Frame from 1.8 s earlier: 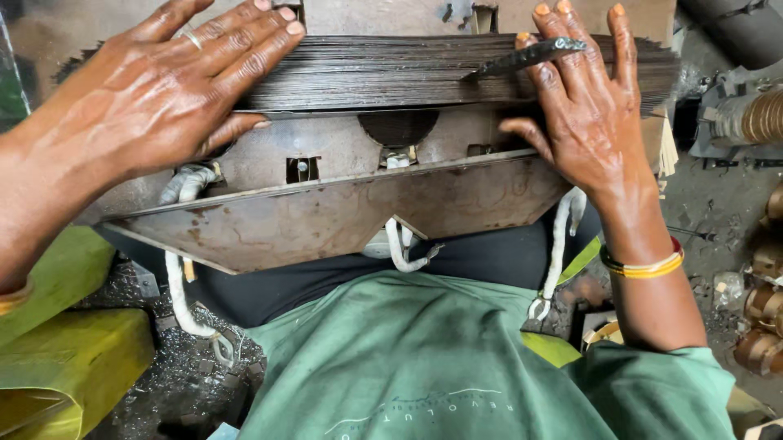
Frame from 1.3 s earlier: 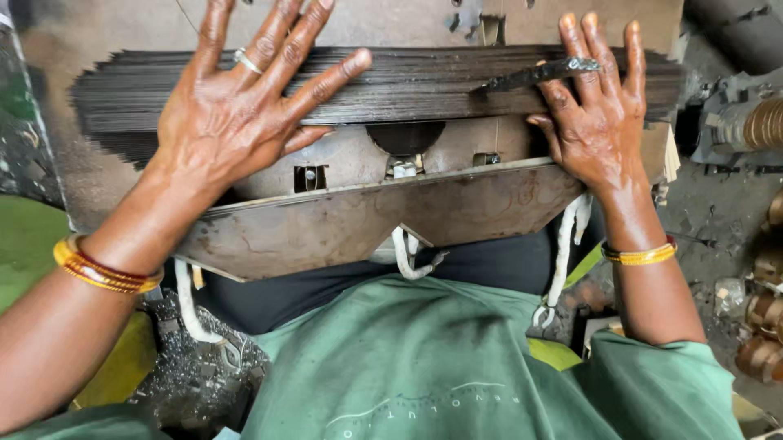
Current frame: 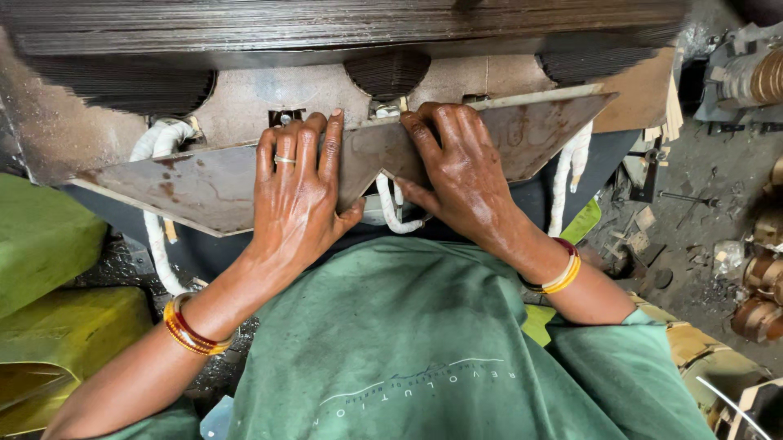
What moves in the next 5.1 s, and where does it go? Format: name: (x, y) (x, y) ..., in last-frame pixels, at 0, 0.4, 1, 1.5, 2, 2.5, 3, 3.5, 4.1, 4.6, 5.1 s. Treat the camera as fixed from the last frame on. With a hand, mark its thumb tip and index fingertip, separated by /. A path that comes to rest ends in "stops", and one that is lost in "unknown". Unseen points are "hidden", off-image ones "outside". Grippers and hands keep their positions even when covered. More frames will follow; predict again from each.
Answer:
brown notched steel sheet: (365, 153) (362, 152) (375, 156) (454, 143) (502, 32) (460, 27) (404, 33) hidden hidden hidden hidden
grey notched steel sheet: hidden hidden hidden (376, 162) (376, 162) (376, 162) (376, 162) (376, 162) (371, 149) (380, 152) (354, 153)
left hand: (358, 208)/(333, 111) (361, 205)/(333, 112) (344, 184)/(353, 116) (301, 163)/(325, 143) (385, 48)/(423, 17) (349, 63)/(354, 54) (351, 53)/(348, 47) (334, 79)/outside (364, 218)/(344, 117) (362, 203)/(345, 130) (177, 165)/(166, 154)
right hand: (401, 187)/(406, 118) (402, 183)/(408, 112) (399, 182)/(422, 127) (511, 169)/(503, 146) unknown

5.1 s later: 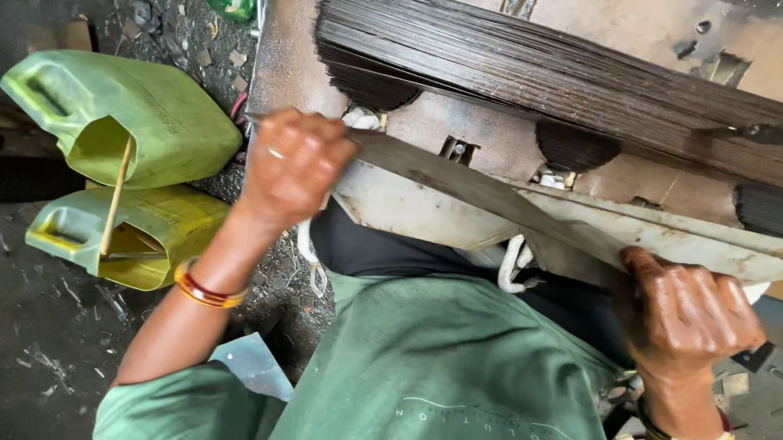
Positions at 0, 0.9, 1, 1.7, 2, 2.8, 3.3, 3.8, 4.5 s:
black knife with taped handle: (740, 133) (740, 133) (740, 133) (740, 133) (740, 133) outside (760, 233) outside (707, 256)
grey notched steel sheet: (502, 202) (514, 106) (513, 102) (595, 144) (602, 135) (589, 144) (595, 149) (586, 145) (585, 146)
left hand: (363, 153)/(363, 142) (248, 27)/(254, 10) (253, 35)/(250, 19) (561, 120)/(564, 118) (570, 107)/(570, 111) (552, 116)/(573, 115) (562, 129)/(597, 110) (560, 123)/(581, 112) (558, 131)/(571, 117)
right hand: (637, 256)/(634, 259) (643, 173)/(664, 158) (661, 175)/(684, 162) (671, 177)/(689, 172) (652, 158)/(691, 157) (753, 245)/outside (695, 204)/(715, 215) (776, 255)/outside (672, 235)/(691, 241)

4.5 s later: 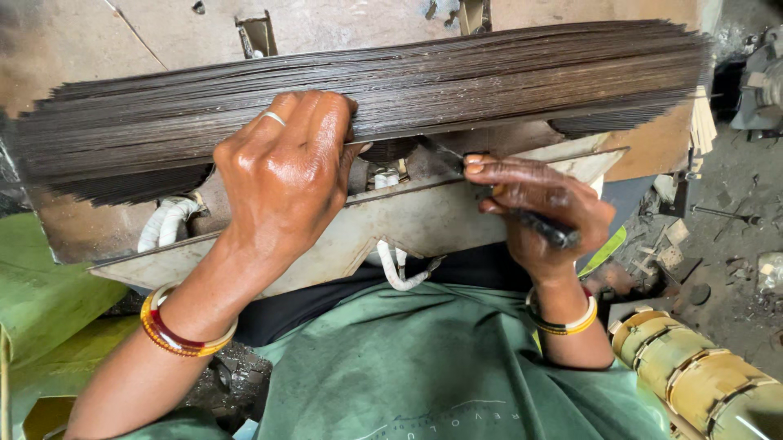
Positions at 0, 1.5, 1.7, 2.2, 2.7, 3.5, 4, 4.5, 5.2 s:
black knife with taped handle: (508, 202) (478, 86) stops
grey notched steel sheet: (382, 218) (382, 218) (382, 218) (382, 218) (381, 203) (399, 216) (448, 127) (438, 127) (394, 128)
left hand: (343, 143)/(333, 134) (239, 149)/(252, 48) (274, 159)/(288, 45) (355, 230)/(356, 147) (363, 265)/(335, 177) (297, 239)/(313, 223) (380, 140)/(435, 107) (369, 138)/(386, 122) (346, 139)/(354, 80)
right hand: (490, 185)/(504, 184) (484, 141)/(547, 5) (507, 122)/(531, 33) (446, 211)/(456, 147) (410, 244)/(412, 182) (552, 209)/(537, 188) (720, 138)/(724, 127) unknown

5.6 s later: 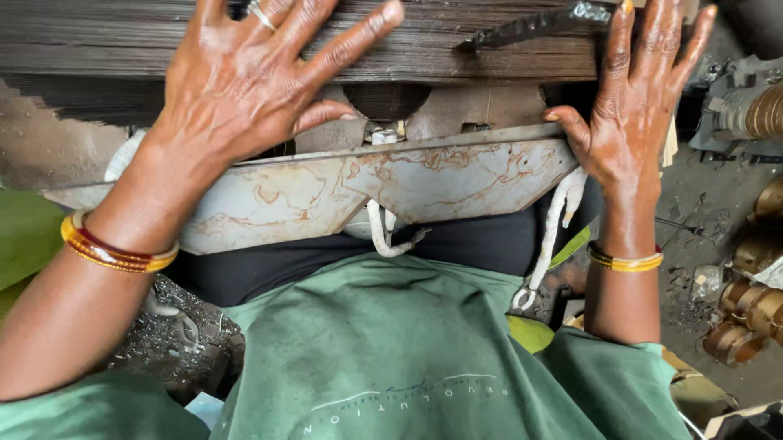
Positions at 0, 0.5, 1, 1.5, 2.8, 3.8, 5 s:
rust-streaked notched steel sheet: (367, 177) (371, 160) (386, 157) (390, 158) (299, 99) (340, 91) (405, 79)
left hand: (339, 125)/(377, 28) (310, 238)/(307, 133) (335, 239)/(338, 128) (346, 246)/(340, 127) (13, 110)/outside (84, 118)/outside (369, 69)/(368, 65)
right hand: (539, 110)/(625, 2) (484, 216)/(465, 120) (465, 236)/(479, 128) (435, 210)/(444, 130) (479, 150)/(483, 154) (468, 99)/(491, 84) (446, 87)/(473, 71)

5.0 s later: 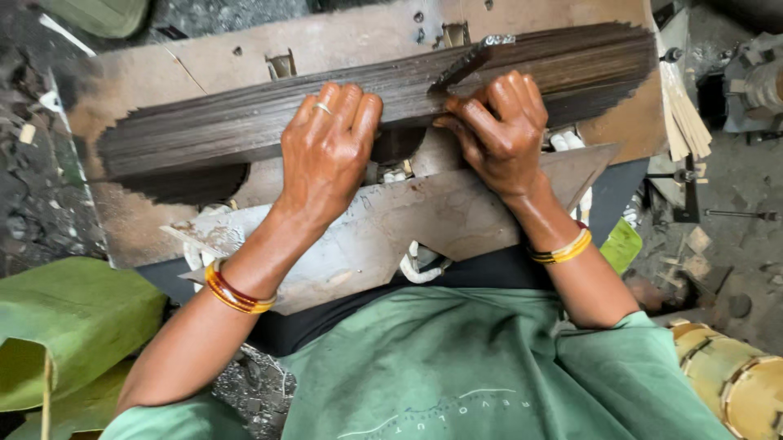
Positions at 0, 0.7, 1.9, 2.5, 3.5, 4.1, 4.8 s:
bunch of notched steel sheets: (404, 218) (404, 218) (401, 198) (406, 200) (404, 194) (405, 205) (408, 219)
left hand: (370, 123)/(367, 119) (332, 163)/(342, 70) (383, 265)/(366, 174) (386, 265)/(368, 173) (395, 252)/(367, 172) (399, 263)/(366, 187) (386, 266)/(367, 193)
right hand: (437, 123)/(456, 106) (483, 135)/(488, 62) (432, 238)/(429, 165) (437, 241)/(432, 168) (439, 228)/(430, 164) (446, 238)/(434, 173) (434, 254)/(427, 186)

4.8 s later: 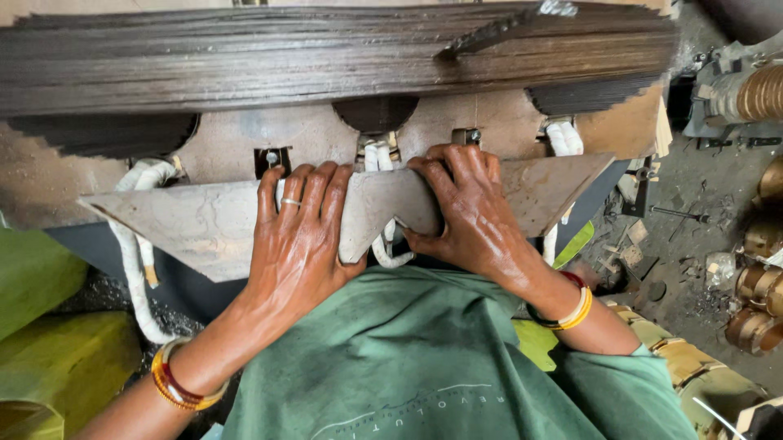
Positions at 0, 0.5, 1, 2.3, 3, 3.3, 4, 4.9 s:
bunch of notched steel sheets: (385, 198) (378, 194) (379, 184) (384, 187) (399, 185) (386, 187) (417, 225) (374, 136)
left hand: (357, 248)/(344, 167) (358, 247)/(343, 164) (368, 248)/(351, 147) (370, 247)/(365, 154) (336, 235)/(319, 165) (295, 227)/(252, 158) (335, 260)/(300, 193) (246, 207)/(191, 115)
right hand: (410, 239)/(412, 165) (404, 234)/(410, 160) (418, 229)/(416, 151) (417, 226)/(414, 154) (546, 179)/(593, 153) (596, 180)/(588, 157) (599, 190)/(582, 161) (644, 141)/(621, 99)

